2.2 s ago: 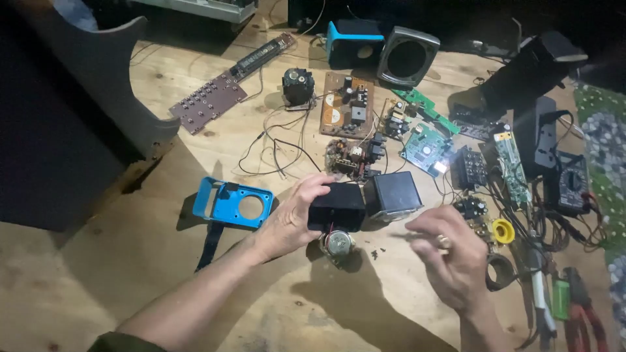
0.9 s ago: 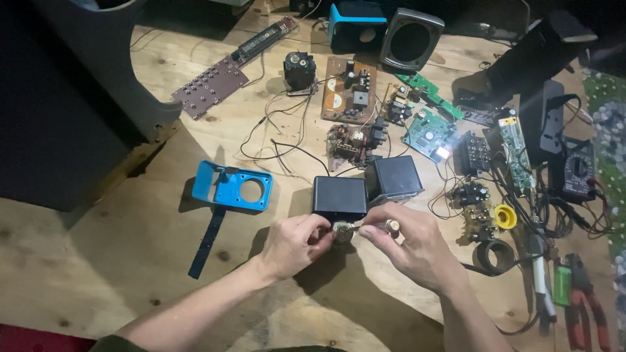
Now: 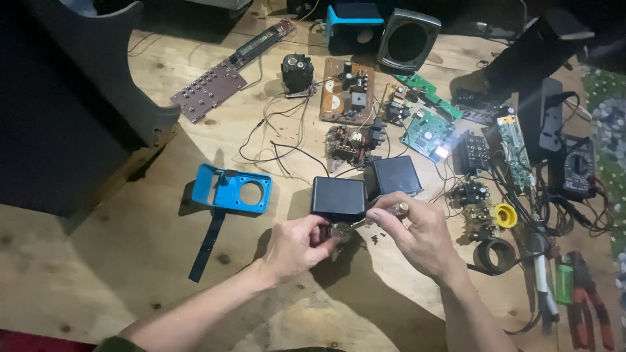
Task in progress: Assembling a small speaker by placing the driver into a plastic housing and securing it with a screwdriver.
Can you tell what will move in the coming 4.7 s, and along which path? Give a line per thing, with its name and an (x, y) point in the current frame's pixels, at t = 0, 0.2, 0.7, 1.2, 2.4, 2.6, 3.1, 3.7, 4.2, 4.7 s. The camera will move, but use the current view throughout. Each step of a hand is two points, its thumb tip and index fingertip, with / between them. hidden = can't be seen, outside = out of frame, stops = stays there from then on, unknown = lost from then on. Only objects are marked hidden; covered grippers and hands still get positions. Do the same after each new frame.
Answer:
left hand: (335, 240)/(326, 228) (337, 240)/(327, 226) (339, 245)/(328, 229) (338, 245)/(326, 227) (333, 244)/(325, 229) (333, 244)/(322, 227) (328, 228)/(319, 227) (326, 217)/(329, 187) (329, 202)/(329, 180) (325, 198)/(325, 179)
right hand: (370, 213)/(370, 212) (366, 212)/(368, 213) (370, 208)/(370, 210) (366, 215)/(368, 220) (367, 214)/(367, 219) (369, 211)/(370, 214) (378, 209)/(376, 213) (371, 217)/(376, 220) (378, 214)/(376, 218) (388, 210)/(386, 218)

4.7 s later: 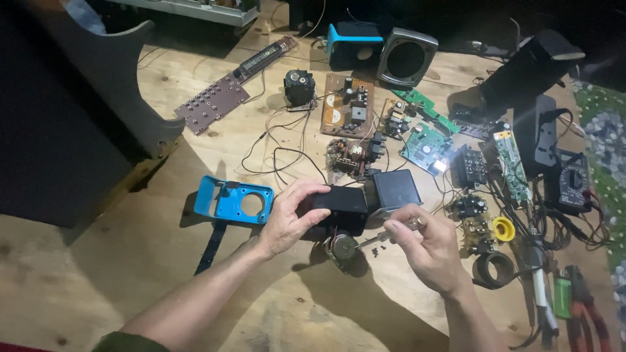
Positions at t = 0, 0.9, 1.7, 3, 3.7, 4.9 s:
small round metal speaker driver: (343, 247) (345, 256) (348, 253) (351, 255) (346, 256) (356, 247)

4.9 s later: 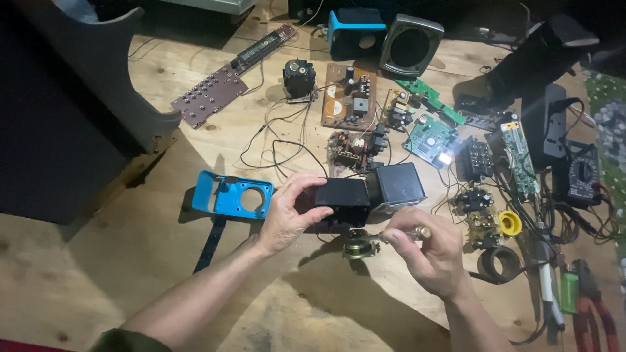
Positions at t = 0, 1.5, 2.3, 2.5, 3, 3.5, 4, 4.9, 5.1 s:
right hand: (388, 230)/(386, 234) (379, 243)/(383, 248) (382, 243)/(384, 243) (382, 241)/(384, 244) (383, 241)/(384, 244) (381, 242)/(384, 244) (382, 239)/(383, 241) (380, 242)/(381, 243) (380, 247)/(382, 246)

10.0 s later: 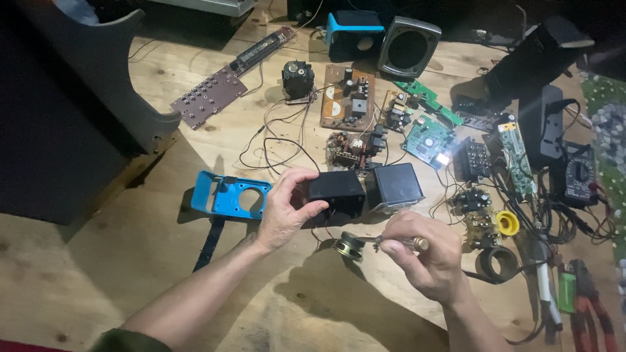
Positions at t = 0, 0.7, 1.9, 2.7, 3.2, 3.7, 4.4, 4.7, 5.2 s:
small round metal speaker driver: (350, 245) (355, 238) (358, 230) stops
clear-handled screwdriver with brass cap: (391, 242) (397, 237) (399, 229) (403, 233) stops
right hand: (383, 244)/(384, 243) (397, 241)/(393, 239) (399, 231)/(397, 228) (406, 238)/(403, 230) stops

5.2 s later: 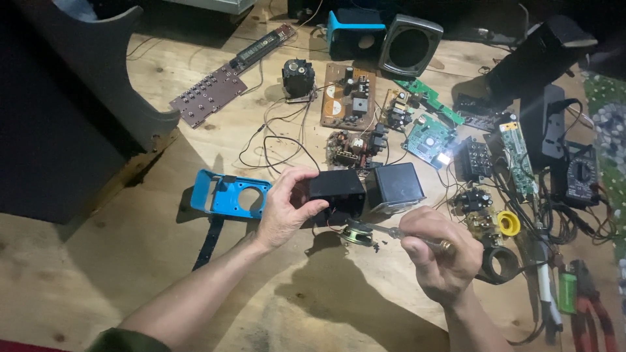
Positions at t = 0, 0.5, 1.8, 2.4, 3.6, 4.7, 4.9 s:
small round metal speaker driver: (358, 234) (351, 243) (330, 225) (323, 229) (352, 230) (357, 227) (358, 226)
clear-handled screwdriver with brass cap: (404, 235) (394, 241) (369, 248) (359, 248) (392, 227) (396, 222) (393, 221)
right hand: (406, 241)/(404, 233) (392, 244)/(390, 241) (355, 260)/(360, 253) (356, 263)/(355, 253) (384, 235)/(384, 223) (389, 227)/(390, 213) (388, 227)/(387, 214)

